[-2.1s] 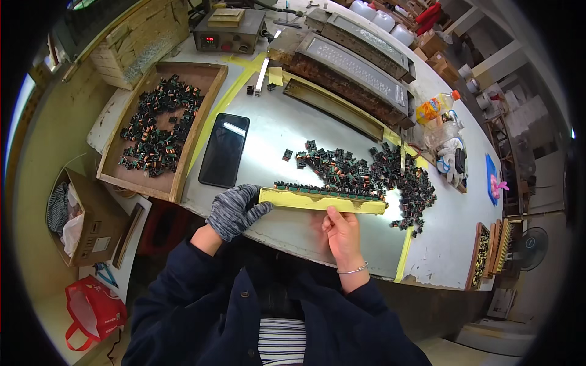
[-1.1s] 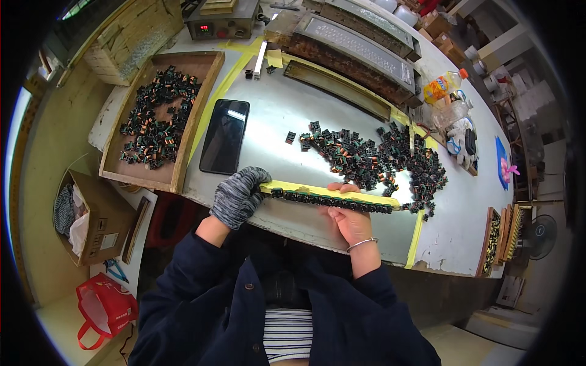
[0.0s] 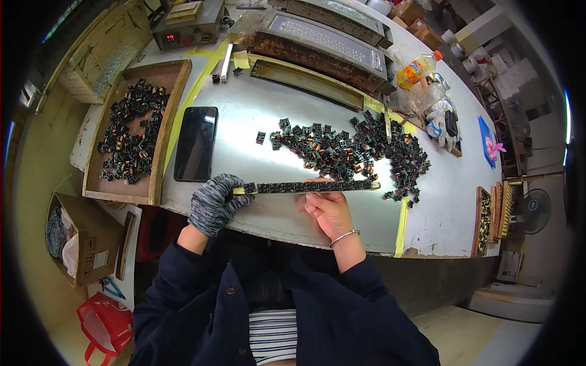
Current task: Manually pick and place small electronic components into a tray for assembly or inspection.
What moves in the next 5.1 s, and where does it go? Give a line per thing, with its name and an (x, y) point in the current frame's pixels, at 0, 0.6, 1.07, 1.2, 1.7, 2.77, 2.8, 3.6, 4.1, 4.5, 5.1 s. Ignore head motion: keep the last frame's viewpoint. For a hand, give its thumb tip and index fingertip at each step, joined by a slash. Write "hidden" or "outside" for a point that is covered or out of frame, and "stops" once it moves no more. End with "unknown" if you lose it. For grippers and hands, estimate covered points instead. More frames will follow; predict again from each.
long yellow-taped holder strip: (307, 188) (322, 199) (327, 200) (327, 199) (327, 200) (322, 199) (321, 199) (310, 194) (309, 194) (309, 193) (304, 201)
row of small black coil components: (309, 187) (316, 192) (323, 192) (322, 192) (322, 193) (314, 193) (313, 193) (314, 182) (314, 180) (314, 181) (310, 189)
right hand: (310, 198)/(311, 186) (336, 180)/(320, 180) (338, 175)/(320, 178) (338, 175)/(320, 178) (338, 176)/(317, 177) (331, 184)/(317, 175) (331, 185)/(318, 176) (317, 196)/(310, 186) (318, 195)/(310, 184) (318, 194)/(311, 182) (313, 202)/(308, 190)

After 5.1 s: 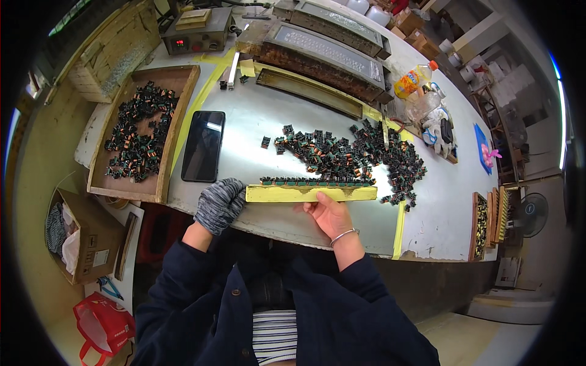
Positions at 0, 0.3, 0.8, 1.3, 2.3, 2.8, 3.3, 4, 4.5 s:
long yellow-taped holder strip: (311, 193) (308, 200) (281, 215) (103, 238) (66, 241) (115, 265) (293, 241) (328, 225) (328, 230)
row of small black coil components: (316, 182) (312, 189) (283, 203) (89, 243) (34, 235) hidden hidden hidden hidden
left hand: (244, 193)/(243, 187) (239, 200)/(236, 195) (197, 232)/(192, 227) (81, 253)/(47, 213) (44, 250)/(32, 238) (57, 190)/(55, 189) (230, 151)/(230, 137) (320, 169)/(319, 160) (317, 195)/(314, 188)
right hand: (319, 194)/(314, 184) (315, 201)/(311, 192) (283, 222)/(281, 203) (83, 237)/(68, 217) (42, 213)/(49, 216) (90, 249)/(93, 253) (293, 258)/(285, 236) (337, 229)/(340, 218) (335, 210)/(339, 203)

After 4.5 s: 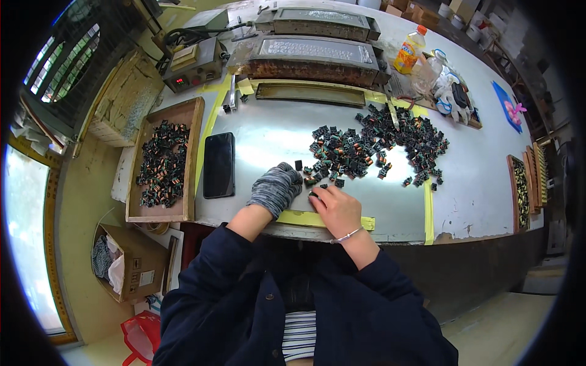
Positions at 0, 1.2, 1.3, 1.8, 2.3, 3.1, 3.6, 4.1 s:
left hand: (297, 187)/(295, 181) (300, 200)/(296, 195) (300, 198)/(294, 195) (304, 196)/(298, 191) (291, 189)/(290, 182) (288, 207)/(290, 202) (291, 207)/(293, 198) (292, 207)/(293, 197)
right hand: (314, 199)/(317, 191) (318, 205)/(317, 200) (317, 205)/(317, 201) (318, 205)/(321, 196) (323, 197)/(327, 190) (324, 206)/(327, 205) (330, 210)/(329, 208) (329, 211)/(329, 209)

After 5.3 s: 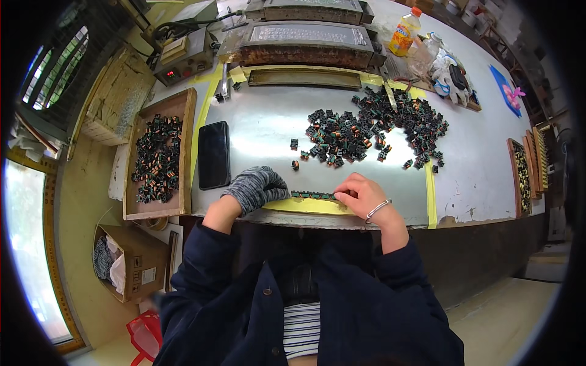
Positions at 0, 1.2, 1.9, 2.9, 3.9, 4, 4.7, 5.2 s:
left hand: (286, 194)/(282, 188) (263, 184)/(269, 182) (268, 185)/(265, 185) (300, 176)/(303, 167) (300, 186)/(300, 169) (285, 182)/(285, 167) (257, 200)/(259, 193) (261, 203)/(264, 195)
right hand: (339, 196)/(339, 191) (349, 192)/(349, 189) (345, 199)/(347, 197) (336, 175)/(334, 166) (305, 184)/(307, 175) (321, 182)/(322, 173) (356, 202)/(356, 197) (354, 205)/(353, 197)

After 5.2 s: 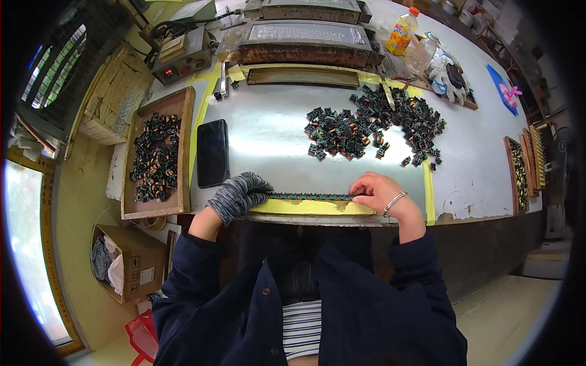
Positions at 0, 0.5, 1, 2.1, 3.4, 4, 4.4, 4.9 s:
long yellow-taped holder strip: (310, 207) (310, 207) (310, 207) (320, 188) (326, 189) (319, 185) (304, 175) (290, 161)
flat metal scraper: (388, 95) (388, 95) (388, 95) (388, 95) (388, 95) (388, 95) (388, 95) (382, 75)
left hand: (263, 199)/(266, 190) (255, 189)/(255, 183) (260, 195)/(259, 189) (257, 193)/(258, 178) (263, 190)/(262, 182) (261, 187)/(259, 178) (244, 177)/(245, 170) (230, 164)/(232, 157)
right hand: (356, 200)/(354, 192) (371, 190)/(369, 185) (364, 198)/(364, 193) (446, 253)/(409, 248) (565, 222)/(526, 315) (555, 175)/(525, 262) (337, 77)/(336, 79) (374, 66)/(382, 68)

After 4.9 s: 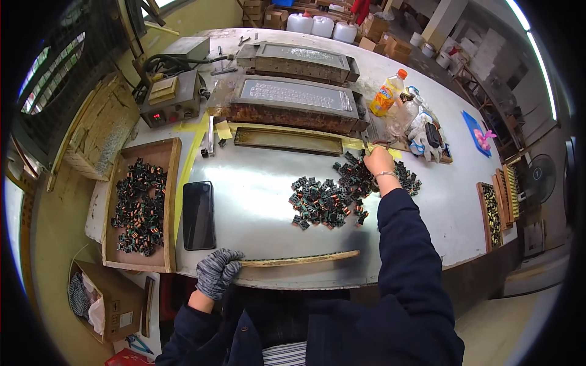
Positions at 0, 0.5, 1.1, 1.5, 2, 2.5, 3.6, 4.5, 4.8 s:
long yellow-taped holder strip: (293, 261) (273, 261) (253, 258) (258, 260) (268, 265) (271, 263) (281, 259) (265, 165) (259, 125)
flat metal scraper: (368, 151) (315, 106) (225, 112) (249, 113) (297, 117) (336, 121) (363, 149) (355, 151) (355, 151)
left hand: (239, 262)/(240, 254) (219, 259)/(220, 253) (196, 256)/(198, 250) (198, 259)/(201, 253) (206, 263)/(209, 258) (215, 262)/(215, 256) (224, 257)/(225, 253) (209, 251)/(209, 245) (206, 238)/(206, 233)
right hand: (367, 156)/(374, 157) (304, 115)/(306, 118) (203, 118)/(207, 121) (226, 122)/(228, 124) (279, 127)/(280, 129) (322, 130)/(323, 131) (351, 154)/(357, 149) (263, 170)/(261, 162) (257, 127)/(255, 121)

